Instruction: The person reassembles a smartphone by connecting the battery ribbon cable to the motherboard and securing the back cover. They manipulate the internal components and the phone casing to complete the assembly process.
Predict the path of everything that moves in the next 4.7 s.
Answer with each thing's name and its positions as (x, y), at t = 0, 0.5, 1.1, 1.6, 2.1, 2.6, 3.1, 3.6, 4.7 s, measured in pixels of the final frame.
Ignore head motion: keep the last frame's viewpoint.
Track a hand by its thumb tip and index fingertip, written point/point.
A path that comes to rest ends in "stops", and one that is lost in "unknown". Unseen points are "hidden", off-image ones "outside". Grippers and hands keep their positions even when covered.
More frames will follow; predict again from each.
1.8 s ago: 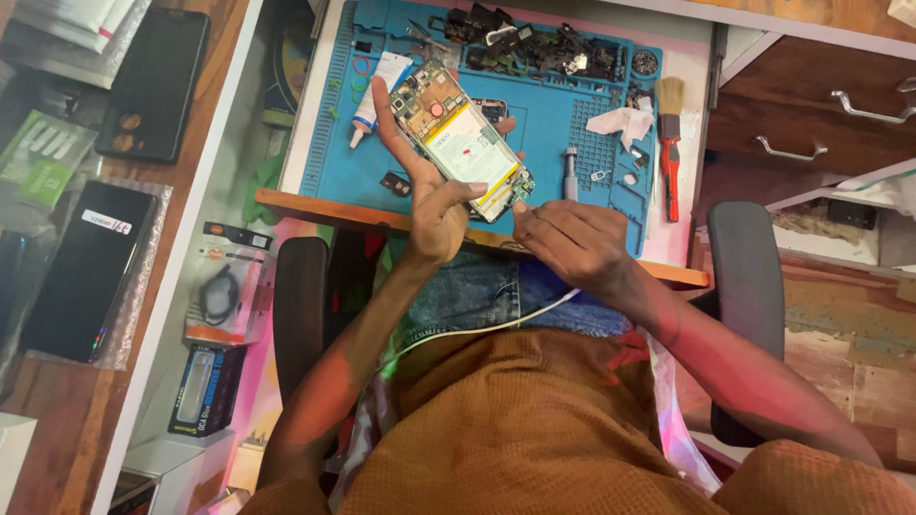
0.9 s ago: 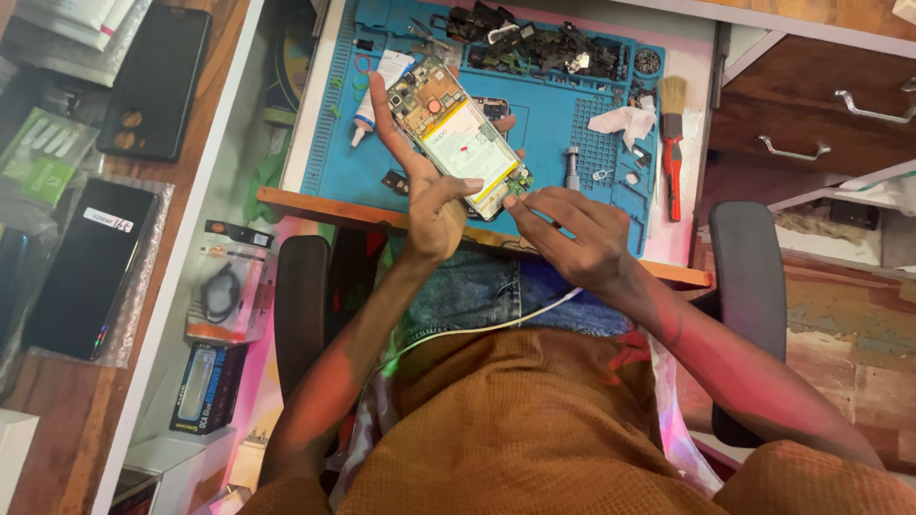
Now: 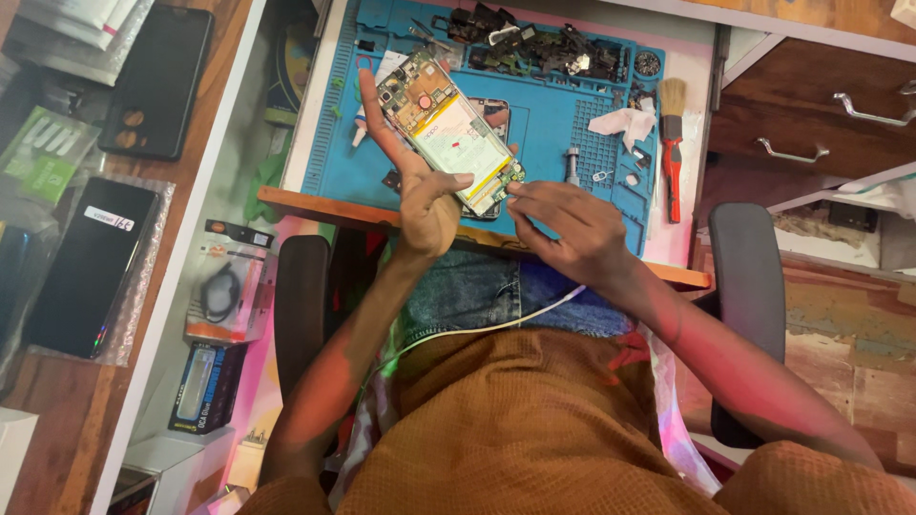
opened smartphone with exposed battery: (449, 133) (451, 136) (459, 137) (460, 138) stops
left hand: (465, 180)/(362, 73) (468, 179)/(373, 73) (478, 186)/(396, 74) (480, 190)/(389, 79) (507, 176)/(400, 85) (521, 183)/(434, 91) (522, 186)/(474, 89) (521, 180)/(481, 100) (524, 197)/(483, 98)
right hand: (514, 209)/(514, 199) (528, 188)/(526, 169) (523, 195)/(525, 180) (529, 191)/(515, 184) (536, 183)/(518, 178) (535, 187)/(521, 186) (557, 171)/(524, 180) (543, 183)/(524, 183) (551, 169)/(526, 184)

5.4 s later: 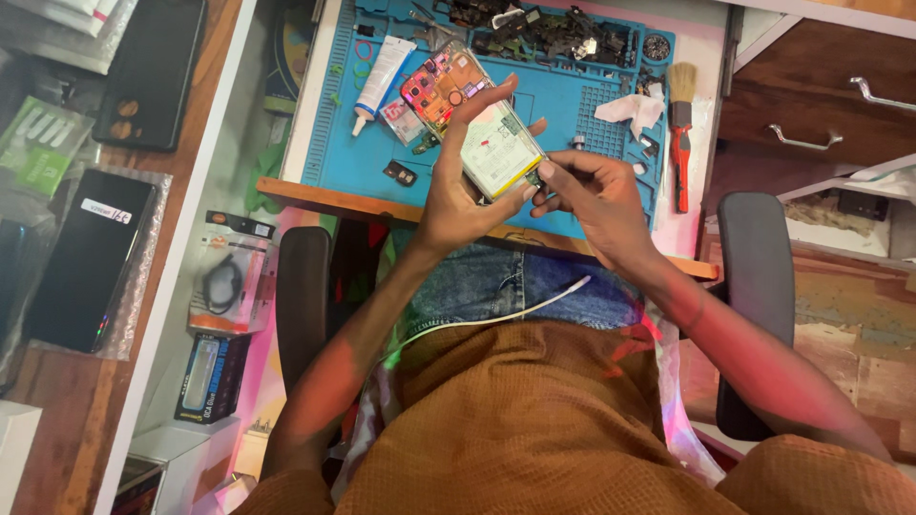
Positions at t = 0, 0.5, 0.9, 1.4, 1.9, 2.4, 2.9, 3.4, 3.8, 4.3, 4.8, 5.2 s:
left hand: (527, 189)/(500, 97) (526, 181)/(498, 100) (531, 182)/(495, 91) (532, 183)/(500, 101) (530, 185)/(503, 105) (533, 191)/(518, 118) (527, 179)/(491, 93) (518, 177)/(482, 96) (513, 185)/(493, 103) (511, 188)/(494, 105) (514, 187)/(496, 107) (521, 184)/(489, 104)
right hand: (547, 168)/(529, 167) (544, 172)/(529, 167) (555, 164)/(532, 172) (549, 169)/(529, 168) (549, 173)/(531, 171) (558, 172)/(536, 174) (562, 169)/(539, 172) (534, 193)/(523, 167) stops

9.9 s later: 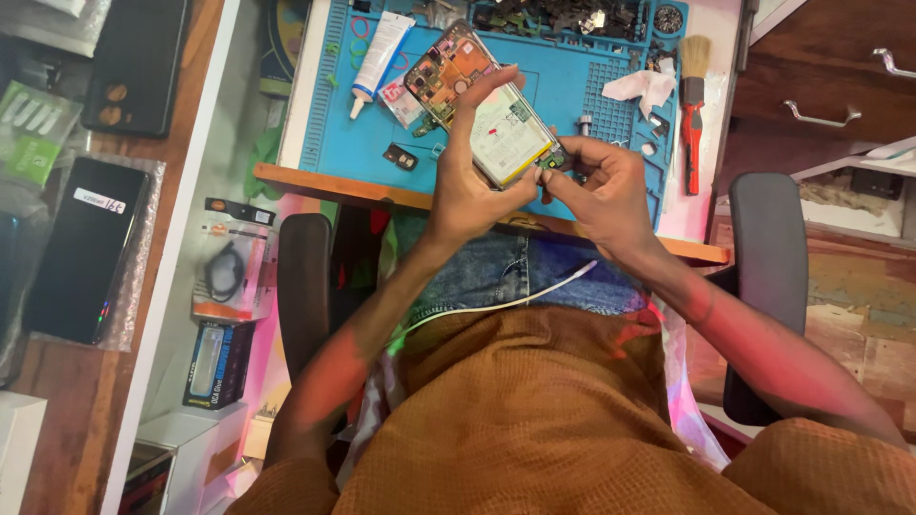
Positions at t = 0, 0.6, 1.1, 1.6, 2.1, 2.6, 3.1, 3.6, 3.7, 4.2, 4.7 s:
opened smartphone with exposed battery: (485, 110) (477, 103) (480, 105) (477, 106) (474, 106) (471, 116) (470, 119) (468, 124) (469, 124) (471, 120) (478, 104)
left hand: (534, 172)/(506, 81) (536, 171)/(483, 66) (540, 177)/(487, 75) (538, 179)/(482, 78) (536, 180)/(480, 78) (538, 180)/(488, 89) (539, 180)/(483, 87) (539, 183)/(485, 97) (540, 182)/(486, 99) (541, 178)/(487, 93) (533, 154)/(476, 58)
right hand: (539, 174)/(535, 152) (544, 182)/(547, 135) (550, 185)/(558, 130) (547, 179)/(557, 125) (544, 180)/(554, 128) (549, 180)/(561, 130) (548, 178)/(560, 130) (549, 180)/(561, 137) (550, 179)/(560, 137) (550, 174)/(558, 127) (550, 169)/(553, 114)

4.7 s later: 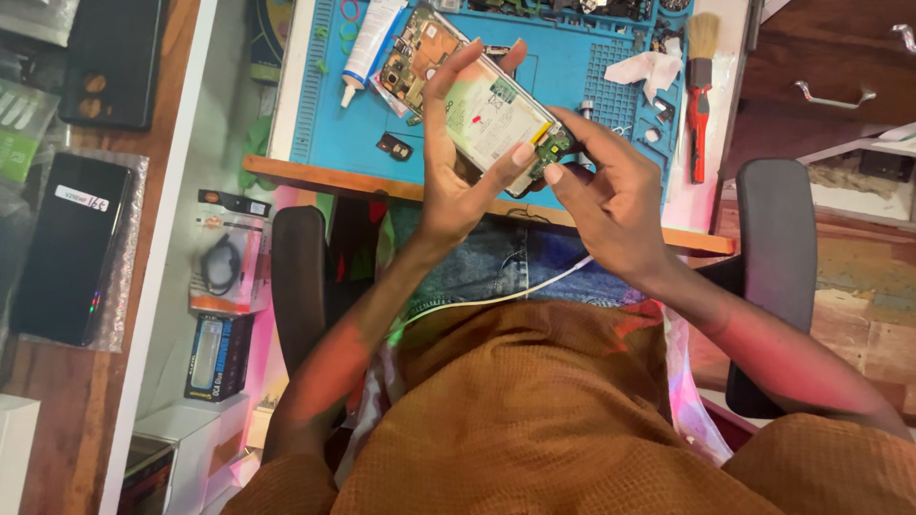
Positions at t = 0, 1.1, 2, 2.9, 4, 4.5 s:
opened smartphone with exposed battery: (477, 102) (475, 106) (479, 106) (477, 101) (478, 111) (470, 121)
left hand: (532, 152)/(473, 55) (539, 164)/(482, 68) (540, 164)/(490, 70) (545, 174)/(490, 71) (540, 155)/(502, 86) (538, 164)/(493, 101)
right hand: (550, 168)/(554, 112) (561, 142)/(540, 122) (561, 141)/(536, 126) (556, 147)/(533, 128) (561, 141)/(539, 108) (554, 158)/(546, 116)

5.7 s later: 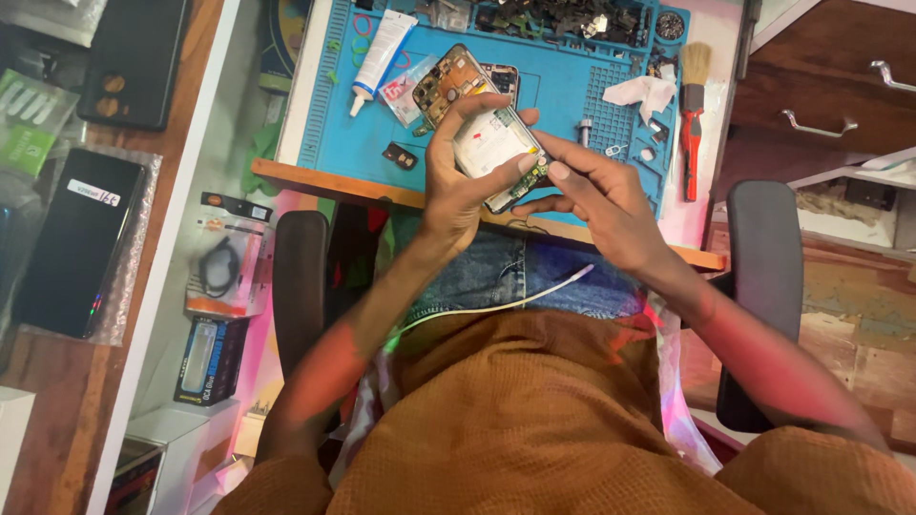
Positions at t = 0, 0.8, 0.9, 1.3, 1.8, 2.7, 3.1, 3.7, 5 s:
opened smartphone with exposed battery: (481, 130) (474, 116) (474, 118) (481, 117) (483, 115) (512, 77) (517, 84) (532, 97) (542, 139)
left hand: (529, 167)/(506, 104) (527, 150)/(521, 109) (528, 151)/(522, 108) (531, 155)/(527, 109) (529, 182)/(523, 88) (530, 160)/(430, 41) (531, 172)/(458, 62) (539, 186)/(479, 61) (541, 192)/(502, 91)
right hand: (558, 165)/(527, 133) (541, 172)/(523, 130) (541, 172)/(523, 131) (537, 186)/(530, 133) (541, 182)/(529, 129) (570, 149)/(545, 119) (561, 156)/(546, 130) (582, 149)/(577, 145) (554, 165)/(548, 148)

